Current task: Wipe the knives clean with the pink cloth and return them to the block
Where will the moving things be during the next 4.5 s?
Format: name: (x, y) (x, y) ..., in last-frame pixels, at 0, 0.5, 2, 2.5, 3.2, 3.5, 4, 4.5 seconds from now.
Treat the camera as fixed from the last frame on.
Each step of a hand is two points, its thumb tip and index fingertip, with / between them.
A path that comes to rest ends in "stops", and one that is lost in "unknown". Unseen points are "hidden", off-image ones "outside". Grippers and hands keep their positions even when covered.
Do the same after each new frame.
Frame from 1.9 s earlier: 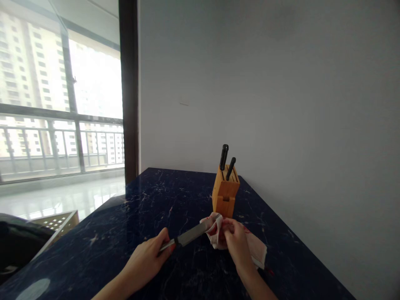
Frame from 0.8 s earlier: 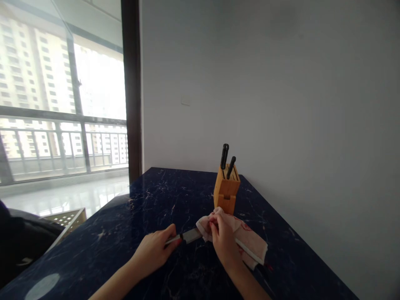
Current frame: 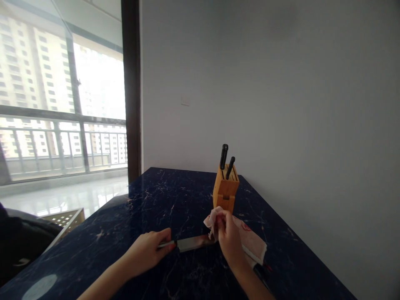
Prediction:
pink cloth with red pattern: (241, 232) (234, 233) (232, 232) stops
left hand: (173, 243)/(167, 247) (179, 243)/(175, 245) (180, 245)/(176, 248) (183, 250)/(181, 251) stops
right hand: (219, 219)/(216, 217) (204, 239)/(200, 233) (202, 238)/(199, 236) (200, 243)/(195, 237) (195, 246)/(190, 243) (196, 244)/(191, 240) (196, 249)/(192, 245) (200, 243)/(194, 240)

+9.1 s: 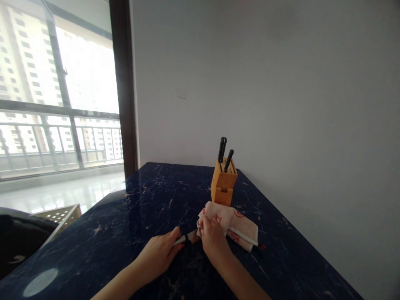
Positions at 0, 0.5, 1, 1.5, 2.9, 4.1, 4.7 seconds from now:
steel kitchen knife with silver handle: (192, 237) (186, 239) (190, 235) (189, 236) (189, 235) (184, 234) (187, 239)
left hand: (181, 242)/(181, 242) (182, 244)/(181, 242) (182, 243)/(179, 244) (182, 244)/(181, 242) (175, 239)/(173, 239) (169, 236)/(165, 238) (182, 245)/(181, 246)
right hand: (205, 230)/(198, 227) (196, 236)/(190, 233) (200, 233)/(195, 231) (200, 233)/(194, 232) (213, 223)/(207, 223) (213, 225)/(207, 225) (198, 235)/(190, 235)

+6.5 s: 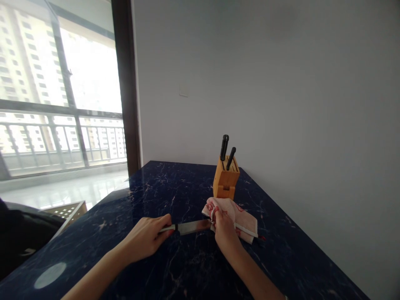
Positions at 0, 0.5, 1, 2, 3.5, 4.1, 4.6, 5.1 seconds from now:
steel kitchen knife with silver handle: (186, 227) (185, 228) (193, 229) (188, 234) (191, 231) (188, 234) (179, 224) (176, 218)
left hand: (172, 229)/(169, 232) (173, 229)/(169, 232) (179, 232)/(177, 235) (185, 240)/(184, 242) (181, 236)/(180, 238) (183, 242)/(183, 244) (169, 222)/(162, 232) (160, 214)/(157, 233)
right hand: (218, 221)/(211, 203) (218, 222)/(212, 202) (210, 227)/(205, 208) (202, 230)/(195, 227) (205, 232)/(197, 230) (202, 230)/(195, 227) unknown

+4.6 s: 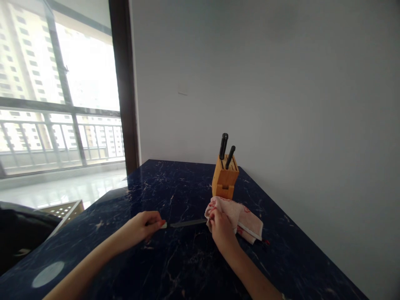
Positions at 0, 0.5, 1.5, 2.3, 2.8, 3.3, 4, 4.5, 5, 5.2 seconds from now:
steel kitchen knife with silver handle: (177, 224) (174, 218) (192, 204) (197, 207) (197, 207) (195, 214) (191, 210) (191, 227) (190, 228) (193, 227)
pink cloth with red pattern: (234, 217) (238, 217) (229, 217) (226, 220) (226, 221) (232, 220) (232, 219) (227, 219) stops
left hand: (167, 222)/(160, 232) (157, 214)/(154, 233) (181, 224)/(183, 222) (186, 237)/(185, 233) (187, 237)/(186, 232) (184, 238)/(182, 235) (181, 234)/(177, 232) (183, 244)/(186, 238) stops

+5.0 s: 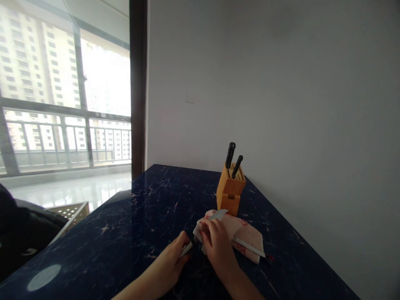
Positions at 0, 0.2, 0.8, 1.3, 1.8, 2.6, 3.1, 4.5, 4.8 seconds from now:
steel kitchen knife with silver handle: (196, 238) (199, 237) (196, 239) (200, 237) (198, 235) (202, 237) (203, 238) (205, 234) (205, 234)
right hand: (206, 231)/(200, 225) (210, 228)/(204, 225) (206, 234)/(200, 232) (210, 228)/(206, 226) (210, 232)/(204, 232) (219, 223)/(214, 220) (226, 218)/(223, 217) (236, 212)/(238, 213) (236, 214)/(238, 215)

